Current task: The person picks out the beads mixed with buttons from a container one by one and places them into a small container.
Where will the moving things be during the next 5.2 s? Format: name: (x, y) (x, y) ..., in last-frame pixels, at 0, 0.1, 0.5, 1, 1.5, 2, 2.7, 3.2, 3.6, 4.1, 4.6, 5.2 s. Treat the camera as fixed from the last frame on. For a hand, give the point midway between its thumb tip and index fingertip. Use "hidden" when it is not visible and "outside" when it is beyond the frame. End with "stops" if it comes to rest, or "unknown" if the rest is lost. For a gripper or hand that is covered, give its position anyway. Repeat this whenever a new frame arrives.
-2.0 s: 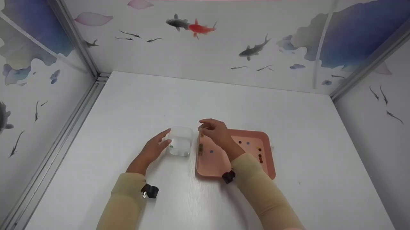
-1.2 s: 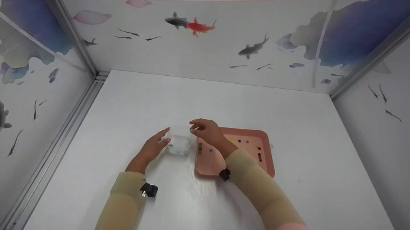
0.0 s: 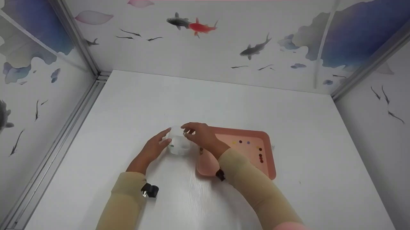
small green glass bead: (184, 134) (184, 134) (183, 134) (182, 136) hidden hidden (189, 145) stops
right hand: (186, 132) (186, 132) (184, 133) (183, 135) (184, 133) (187, 132) (196, 133) (202, 132) (205, 129) (209, 126) (212, 122) (214, 119)

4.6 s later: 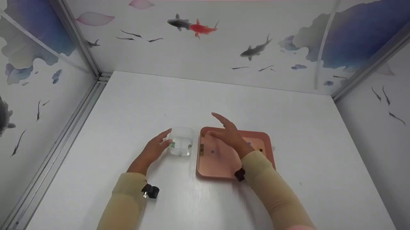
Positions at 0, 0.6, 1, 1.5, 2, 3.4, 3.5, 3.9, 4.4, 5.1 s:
right hand: (212, 123) (214, 120) (214, 120) (210, 126) (207, 131) (206, 137) stops

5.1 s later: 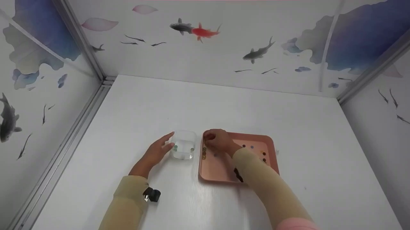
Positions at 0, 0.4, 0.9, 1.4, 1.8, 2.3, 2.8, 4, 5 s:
small green glass bead: (206, 139) (208, 137) (209, 136) (211, 135) (214, 133) (213, 132) (210, 131) (199, 132) (191, 133)
right hand: (207, 139) (209, 140) (210, 139) (212, 137) (215, 132) (213, 129) (210, 127) (202, 127) (193, 129)

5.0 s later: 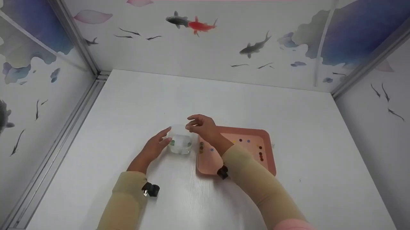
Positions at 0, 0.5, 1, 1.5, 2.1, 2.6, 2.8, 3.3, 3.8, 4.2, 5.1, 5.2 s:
small green glass bead: (188, 128) (184, 129) (181, 131) (179, 133) (178, 134) (175, 136) stops
right hand: (190, 124) (186, 127) (183, 129) (181, 130) (182, 131) (182, 131) (182, 130) (186, 128) (190, 128) (195, 128) (204, 129) (205, 129)

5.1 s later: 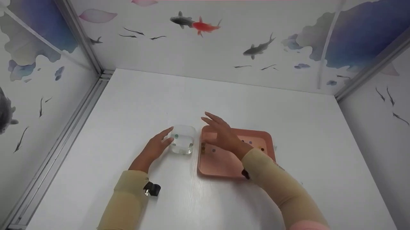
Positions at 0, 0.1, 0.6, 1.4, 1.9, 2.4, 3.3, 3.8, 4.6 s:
right hand: (206, 130) (207, 130) (209, 128) (208, 126) (207, 130) (206, 135) (207, 140) stops

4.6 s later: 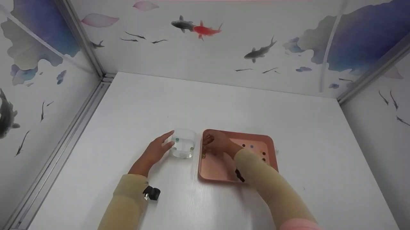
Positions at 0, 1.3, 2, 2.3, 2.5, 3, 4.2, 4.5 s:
small olive-green glass bead: (204, 147) (208, 142) (210, 136) (211, 134) (211, 133) (211, 131) (203, 129) (199, 130)
right hand: (206, 145) (210, 140) (212, 134) (213, 131) (213, 130) (213, 127) (206, 124) (204, 125)

